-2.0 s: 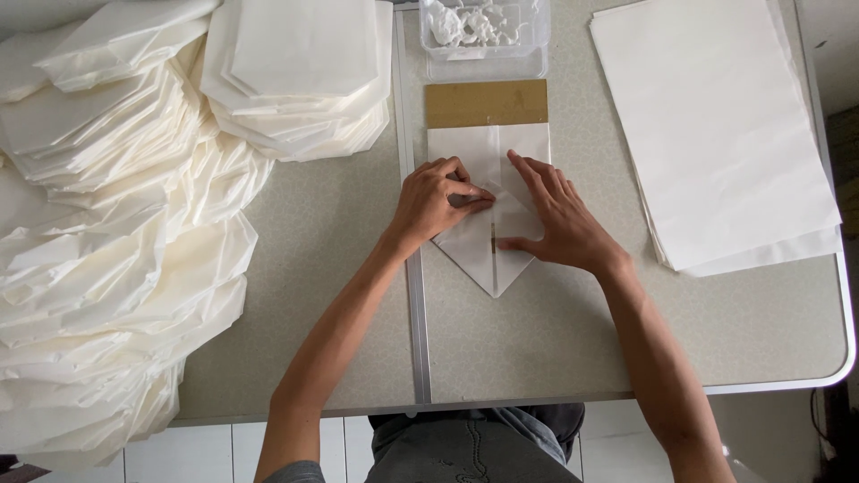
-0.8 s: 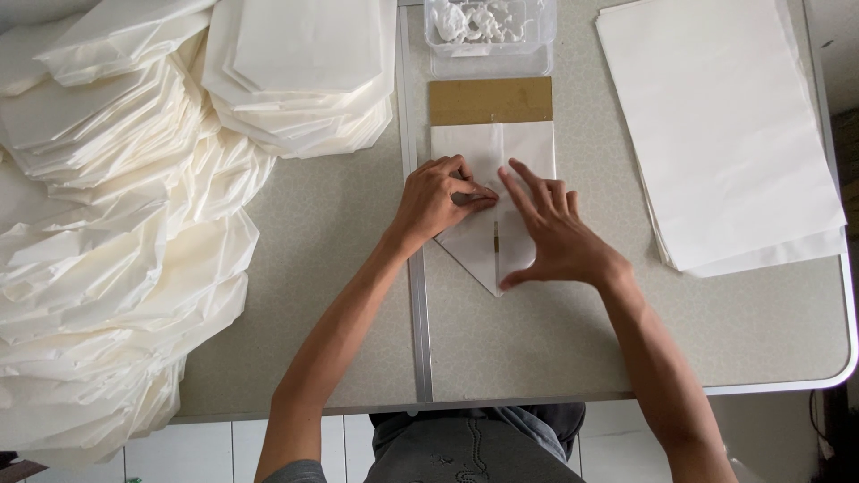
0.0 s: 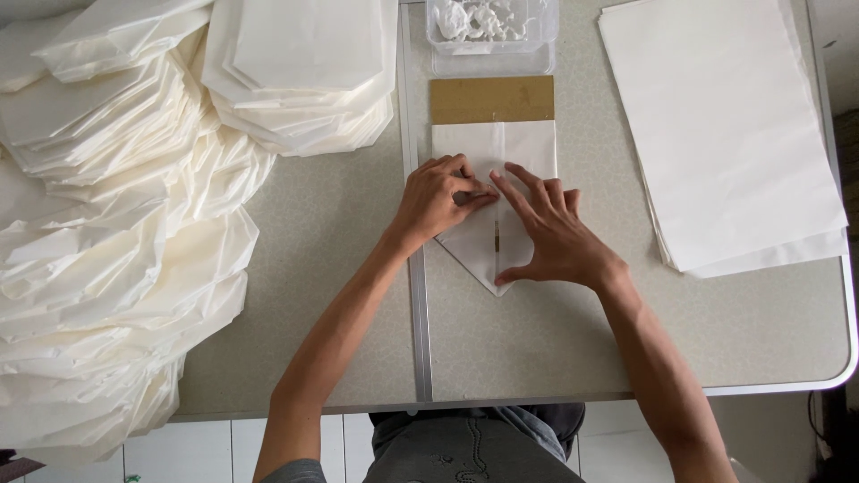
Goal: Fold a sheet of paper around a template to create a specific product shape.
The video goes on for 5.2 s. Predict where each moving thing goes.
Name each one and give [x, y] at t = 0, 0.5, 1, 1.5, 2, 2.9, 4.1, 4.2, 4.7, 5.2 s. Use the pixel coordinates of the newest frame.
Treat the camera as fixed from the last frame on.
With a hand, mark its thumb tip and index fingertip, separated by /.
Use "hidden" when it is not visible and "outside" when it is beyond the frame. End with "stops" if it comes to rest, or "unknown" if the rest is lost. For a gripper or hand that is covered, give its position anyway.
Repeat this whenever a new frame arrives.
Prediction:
left hand: [494, 198]/[492, 191] [488, 207]/[482, 192] [485, 221]/[479, 206] [482, 209]/[475, 205] [484, 225]/[484, 209] [485, 217]/[487, 212] [501, 230]/[484, 222] [494, 227]/[485, 223] [499, 236]/[476, 225] [489, 232]/[475, 225]
right hand: [494, 300]/[494, 174] [511, 214]/[514, 168] [517, 213]/[517, 203] [510, 198]/[510, 178] [504, 214]/[502, 172] [528, 223]/[511, 169] [517, 231]/[506, 164] [518, 228]/[505, 167] [514, 236]/[494, 186] [515, 223]/[501, 188]

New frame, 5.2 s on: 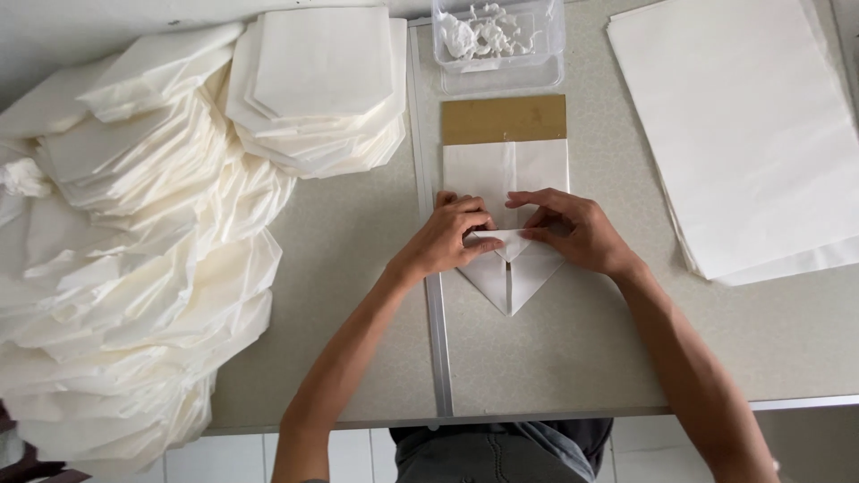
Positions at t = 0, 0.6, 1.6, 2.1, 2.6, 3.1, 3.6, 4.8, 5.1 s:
left hand: [503, 246]/[490, 238] [518, 251]/[498, 233] [522, 259]/[499, 233] [519, 264]/[500, 233] [520, 237]/[510, 235] [514, 223]/[507, 233] [519, 228]/[512, 230] [505, 246]/[490, 234] [491, 232]/[489, 237]
right hand: [529, 236]/[514, 201] [521, 250]/[508, 198] [519, 239]/[512, 180] [520, 252]/[507, 181] [510, 256]/[513, 170] [508, 256]/[516, 167] [509, 257]/[518, 165] [506, 257]/[510, 172] [507, 258]/[509, 173]

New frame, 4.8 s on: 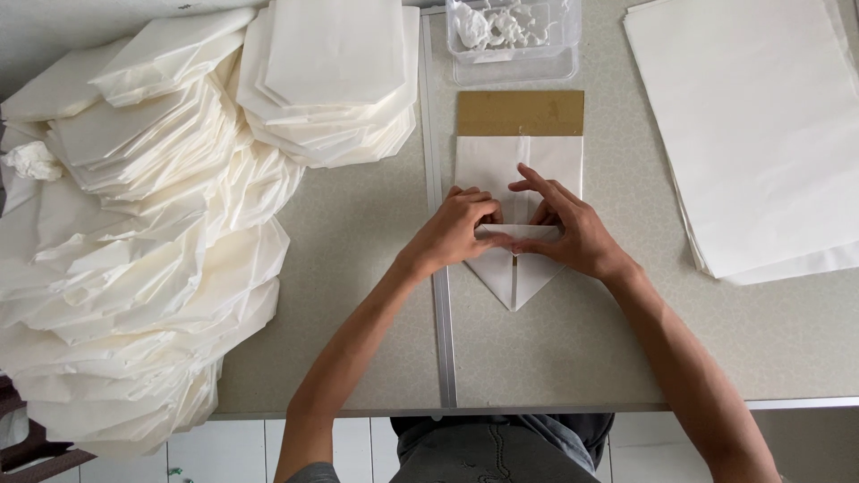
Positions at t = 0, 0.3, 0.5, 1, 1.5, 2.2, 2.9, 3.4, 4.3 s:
left hand: [513, 239]/[499, 227] [500, 226]/[497, 231] [499, 224]/[496, 229] [496, 225]/[498, 230] [523, 237]/[512, 231] [536, 234]/[521, 227] [529, 254]/[519, 226] [526, 258]/[520, 225] [524, 259]/[521, 225]
right hand: [514, 251]/[521, 166] [515, 252]/[520, 166] [514, 254]/[520, 165] [516, 252]/[519, 169] [516, 250]/[525, 163] [517, 249]/[529, 157] [521, 264]/[533, 157] [537, 228]/[536, 152] [537, 241]/[529, 157]

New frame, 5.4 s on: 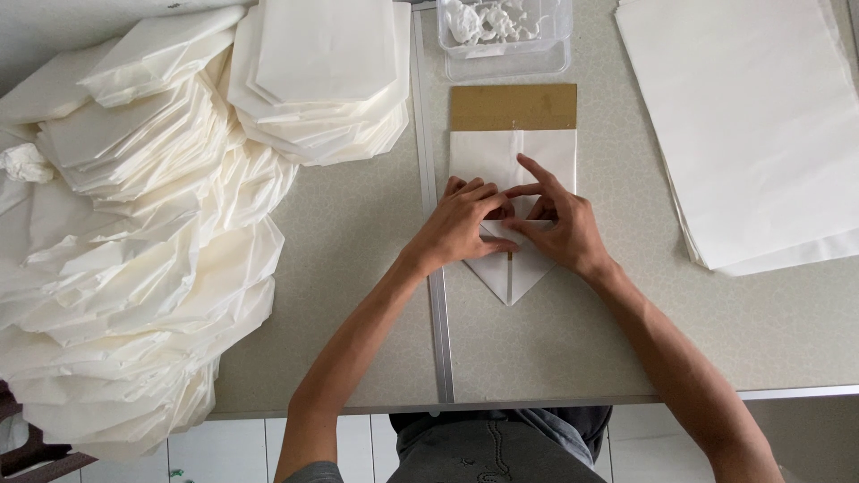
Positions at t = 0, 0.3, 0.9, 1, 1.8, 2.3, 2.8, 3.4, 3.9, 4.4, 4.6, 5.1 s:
left hand: [520, 253]/[504, 218] [513, 247]/[494, 226] [490, 231]/[499, 215] [490, 220]/[497, 218] [492, 218]/[501, 186] [494, 220]/[497, 188] [494, 215]/[497, 204] [488, 210]/[495, 205] [491, 207]/[489, 207] [487, 209]/[485, 210] stops
right hand: [507, 225]/[521, 155] [511, 238]/[521, 155] [517, 254]/[510, 163] [521, 247]/[513, 163] [528, 206]/[528, 160] [526, 198]/[522, 165] [514, 121]/[509, 90] [467, 58]/[462, 13] [522, 211]/[509, 199] [523, 207]/[499, 201] [527, 206]/[504, 199] [532, 197]/[522, 188]

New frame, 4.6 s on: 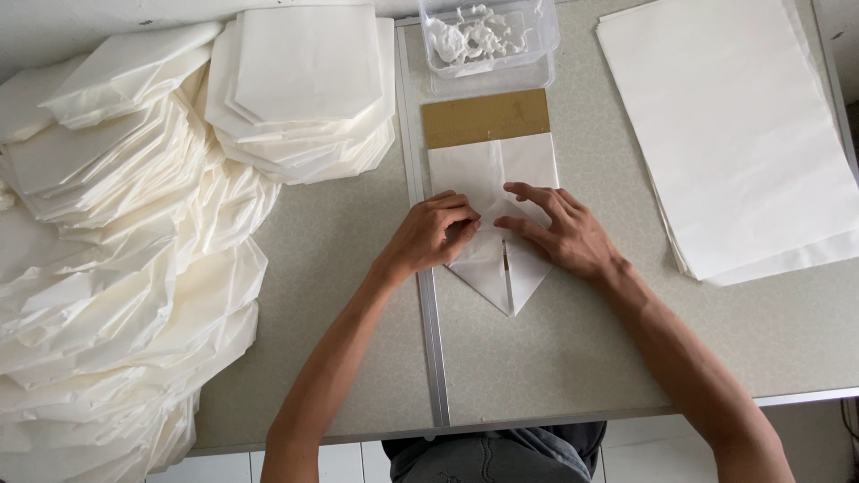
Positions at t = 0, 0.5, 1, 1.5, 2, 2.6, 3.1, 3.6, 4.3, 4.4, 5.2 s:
left hand: [479, 225]/[475, 231] [480, 222]/[476, 229] [481, 221]/[474, 229] [482, 220]/[473, 230] [475, 227]/[475, 232] [477, 227]/[476, 231] [473, 227]/[474, 230] [474, 228]/[474, 231] [476, 231]/[475, 232] [480, 243]/[476, 231] [505, 244]/[492, 227]
right hand: [521, 224]/[497, 217] [525, 214]/[515, 206] [554, 194]/[531, 215] [543, 227]/[494, 209] [545, 230]/[495, 204] [537, 222]/[492, 208] [564, 210]/[509, 196] [559, 212]/[502, 206] [560, 202]/[536, 175] [555, 210]/[546, 162] [560, 220]/[545, 164]

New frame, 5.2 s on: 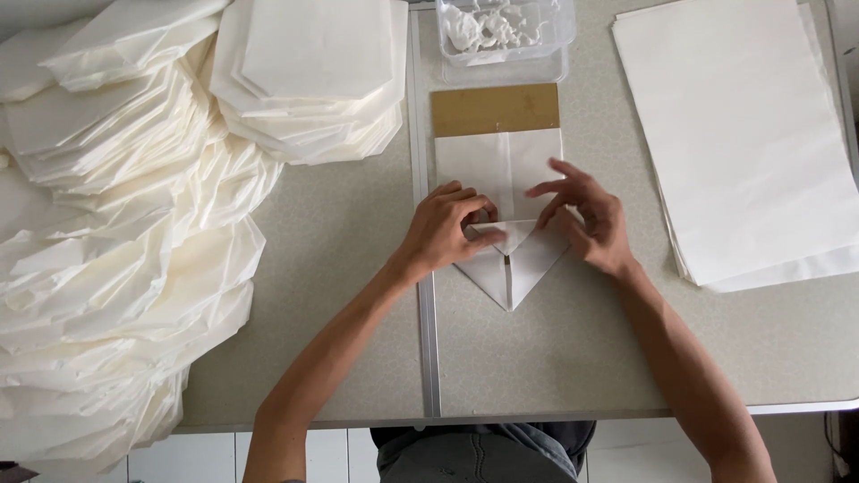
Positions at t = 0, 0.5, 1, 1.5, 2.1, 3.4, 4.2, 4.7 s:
left hand: [507, 238]/[495, 220] [512, 255]/[490, 227] [512, 254]/[490, 229] [499, 222]/[476, 239] [501, 238]/[492, 231] [508, 252]/[498, 226] [508, 252]/[498, 226] [511, 248]/[489, 229]
right hand: [564, 216]/[552, 159] [518, 240]/[536, 159] [518, 242]/[527, 167] [514, 245]/[519, 175] [521, 231]/[524, 169] [518, 247]/[525, 165] [537, 218]/[529, 159] [510, 248]/[520, 167]

